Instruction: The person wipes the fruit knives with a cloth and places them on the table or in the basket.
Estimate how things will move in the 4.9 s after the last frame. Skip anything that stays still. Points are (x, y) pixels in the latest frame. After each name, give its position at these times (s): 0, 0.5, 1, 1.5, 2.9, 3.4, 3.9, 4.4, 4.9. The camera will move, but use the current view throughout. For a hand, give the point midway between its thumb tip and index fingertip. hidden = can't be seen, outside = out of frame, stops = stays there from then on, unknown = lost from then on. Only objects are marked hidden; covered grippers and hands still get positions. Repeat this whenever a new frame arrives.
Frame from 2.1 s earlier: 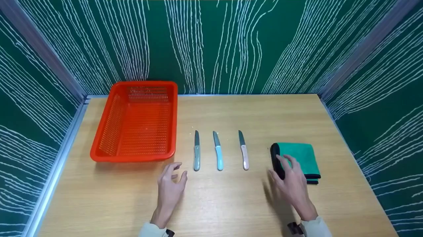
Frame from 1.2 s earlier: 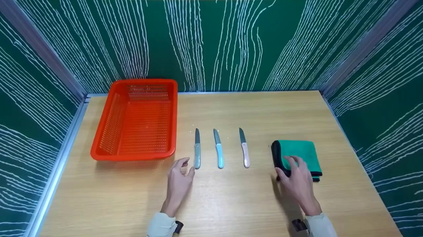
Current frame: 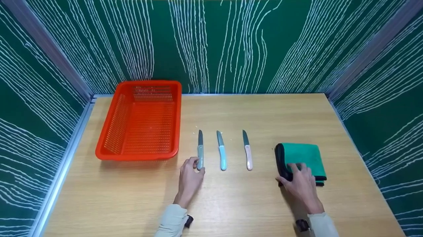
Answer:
left hand: (210, 162) (211, 162) (212, 161) (209, 162) (204, 157) (204, 156) (203, 157) (202, 159) (202, 161)

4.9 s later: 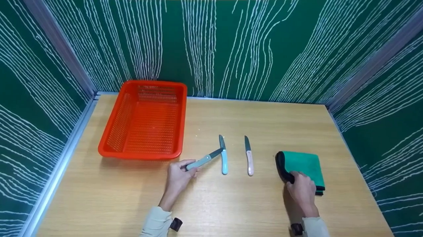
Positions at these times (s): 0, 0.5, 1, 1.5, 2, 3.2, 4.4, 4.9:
knife with grey-green handle: (204, 160) (206, 160) (206, 160) (210, 165) (214, 167) (224, 172) stops
green cloth with black trim: (301, 171) (297, 174) (292, 178) (290, 181) (289, 181) (269, 171) (253, 166) (255, 166)
left hand: (205, 164) (207, 164) (206, 165) (209, 168) (209, 170) (218, 170) stops
right hand: (299, 175) (301, 178) (290, 180) (297, 181) (304, 176) (285, 167) (249, 173) (261, 174)

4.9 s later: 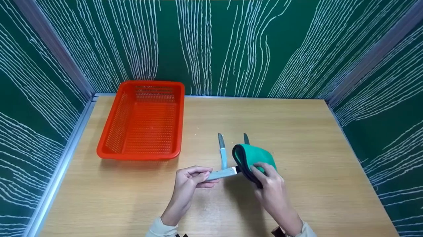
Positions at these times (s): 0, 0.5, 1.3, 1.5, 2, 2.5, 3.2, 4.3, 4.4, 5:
green cloth with black trim: (254, 164) (267, 172) (271, 162) (257, 165) (250, 166) (254, 167) (259, 171) (250, 163) (247, 162) (247, 165)
right hand: (261, 171) (283, 166) (289, 160) (269, 163) (247, 175) (256, 173) (273, 166) (262, 165) (252, 167) (243, 171)

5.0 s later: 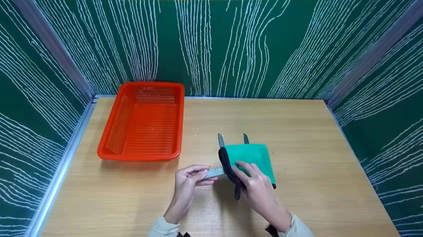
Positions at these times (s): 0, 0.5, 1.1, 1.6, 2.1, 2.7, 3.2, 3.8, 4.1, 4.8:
green cloth with black trim: (247, 165) (250, 165) (253, 166) (264, 172) (268, 162) (250, 156) (250, 159) (251, 163) (253, 164) (265, 172)
right hand: (243, 170) (252, 168) (263, 166) (280, 164) (288, 160) (246, 163) (246, 165) (256, 164) (259, 164) (276, 165)

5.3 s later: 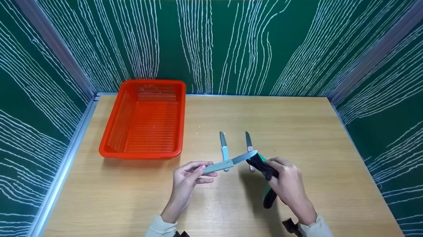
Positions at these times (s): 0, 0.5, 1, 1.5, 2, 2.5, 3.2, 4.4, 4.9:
green cloth with black trim: (265, 173) (265, 174) (265, 176) (270, 174) (253, 165) (250, 162) (249, 163) (268, 164) (250, 165)
right hand: (276, 166) (276, 167) (277, 168) (287, 165) (268, 163) (243, 169) (248, 166) (288, 159) (248, 174)

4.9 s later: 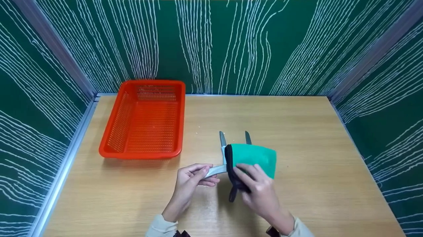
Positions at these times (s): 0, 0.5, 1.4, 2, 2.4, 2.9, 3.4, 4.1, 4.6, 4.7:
green cloth with black trim: (250, 164) (250, 165) (264, 171) (269, 165) (247, 165) (246, 163) (246, 165) (264, 170) (258, 164) (254, 165)
right hand: (248, 173) (250, 171) (278, 163) (290, 159) (257, 162) (243, 169) (255, 166) (281, 161) (277, 156) (270, 157)

